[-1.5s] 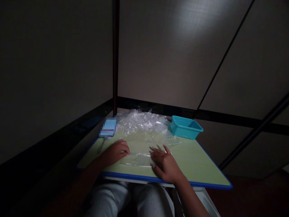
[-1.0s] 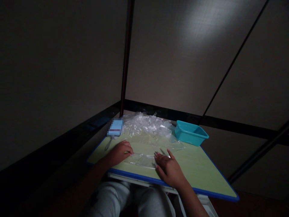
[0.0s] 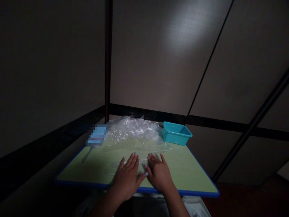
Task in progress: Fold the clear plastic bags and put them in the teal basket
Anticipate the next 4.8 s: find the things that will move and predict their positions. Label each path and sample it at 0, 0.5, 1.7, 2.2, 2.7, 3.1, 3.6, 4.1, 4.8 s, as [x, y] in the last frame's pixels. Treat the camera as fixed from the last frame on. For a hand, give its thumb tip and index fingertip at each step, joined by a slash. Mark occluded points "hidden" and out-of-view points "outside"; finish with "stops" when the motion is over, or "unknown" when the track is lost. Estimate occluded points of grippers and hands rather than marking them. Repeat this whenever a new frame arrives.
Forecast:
clear plastic bag: [139, 167] [139, 167] [133, 168] [117, 171] [129, 171] [125, 170] [121, 168] [130, 169] [139, 165]
left hand: [146, 174]/[141, 158] [146, 173]/[142, 159] [141, 170]/[136, 154] [147, 167]/[141, 155] [132, 174]/[129, 157] [119, 165]/[116, 151] [147, 170]/[142, 156] [123, 175]/[117, 158] [130, 165]/[129, 150]
right hand: [148, 166]/[147, 158] [148, 166]/[147, 153] [141, 170]/[140, 156] [143, 169]/[140, 157] [143, 168]/[140, 156] stops

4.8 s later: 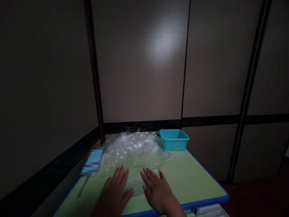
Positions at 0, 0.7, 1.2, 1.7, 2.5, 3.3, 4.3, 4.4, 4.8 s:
clear plastic bag: [135, 186] [129, 178] [129, 178] [129, 178] [133, 183] [132, 187] [127, 187] stops
left hand: [130, 188]/[128, 170] [124, 155]/[125, 157] [124, 154]/[125, 152] [124, 154]/[125, 148] [143, 183]/[137, 167] [138, 193]/[138, 175] [123, 187]/[116, 172] [124, 188]/[119, 171] [125, 191]/[125, 177]
right hand: [145, 186]/[141, 173] [147, 187]/[147, 167] [163, 175]/[175, 161] [164, 171]/[172, 157] [146, 183]/[144, 170] [146, 185]/[143, 174] stops

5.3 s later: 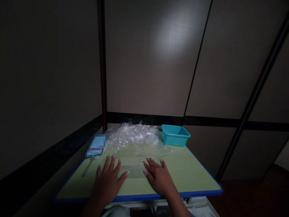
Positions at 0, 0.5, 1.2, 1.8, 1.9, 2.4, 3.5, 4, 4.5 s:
clear plastic bag: [133, 172] [134, 172] [140, 171] [146, 170] [146, 170] [146, 170] [142, 167] [138, 160] [134, 161]
left hand: [125, 174]/[120, 161] [150, 178]/[145, 162] [145, 178]/[141, 163] [146, 179]/[144, 164] [146, 179]/[144, 164] [146, 178]/[144, 166] [146, 180]/[140, 163] [147, 180]/[141, 162] [145, 182]/[143, 163]
right hand: [148, 172]/[144, 163] [147, 174]/[143, 163] [148, 174]/[143, 163] [169, 167]/[174, 171] [164, 168]/[170, 170] [163, 166]/[161, 165] [160, 159]/[162, 162] [144, 147]/[147, 145] [141, 157]/[142, 150]

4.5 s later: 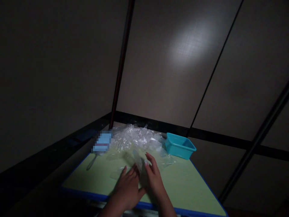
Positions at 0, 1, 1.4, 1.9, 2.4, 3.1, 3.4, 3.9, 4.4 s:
clear plastic bag: [138, 164] [134, 168] [128, 169] [127, 168] [129, 168] [128, 170] [127, 170] [125, 168] [124, 171]
left hand: [146, 189]/[145, 168] [132, 191]/[135, 171] [129, 196]/[129, 174] [121, 168]/[124, 157] [123, 151]/[129, 155] [124, 156]/[130, 163] [124, 158]/[127, 163] [120, 155]/[124, 157] [123, 157]/[125, 163]
right hand: [145, 162]/[147, 155] [143, 175]/[143, 160] [141, 178]/[137, 159] [139, 178]/[134, 160] [140, 179]/[135, 160] [140, 179]/[136, 159] [139, 179]/[135, 158] [133, 174]/[130, 161] [130, 174]/[127, 163]

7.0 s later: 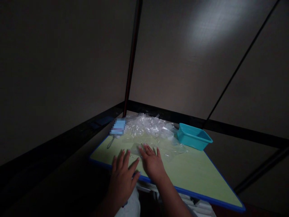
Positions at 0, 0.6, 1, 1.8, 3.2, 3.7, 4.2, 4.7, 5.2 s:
clear plastic bag: [135, 153] [135, 154] [133, 154] [132, 155] [145, 155] [145, 155] [146, 155] [146, 155] [145, 158]
left hand: [136, 172]/[140, 159] [132, 165]/[132, 156] unknown
right hand: [144, 160]/[139, 148] [145, 159]/[140, 147] [142, 161]/[137, 150] [139, 161]/[134, 152] [155, 154]/[152, 148] [150, 146]/[147, 143] [147, 146]/[143, 145] [147, 151]/[145, 146] [146, 151]/[142, 147]

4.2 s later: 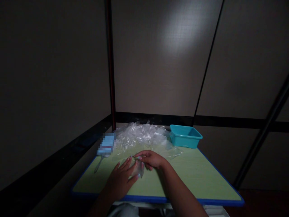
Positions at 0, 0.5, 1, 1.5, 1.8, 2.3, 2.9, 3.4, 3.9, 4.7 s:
left hand: [137, 177]/[138, 163] [137, 176]/[139, 163] [137, 178]/[139, 164] [138, 179]/[138, 163] [137, 174]/[138, 162] [136, 171]/[138, 162] [136, 171]/[138, 162] [136, 172]/[138, 161] [133, 172]/[137, 161] [133, 166]/[133, 157]
right hand: [139, 158]/[135, 157] [140, 163]/[137, 158] [138, 164]/[135, 160] [143, 158]/[141, 154] [147, 179]/[144, 175] [135, 191]/[138, 177] [133, 186]/[135, 168] [131, 184]/[137, 168] [132, 173]/[136, 162] [128, 181]/[138, 162]

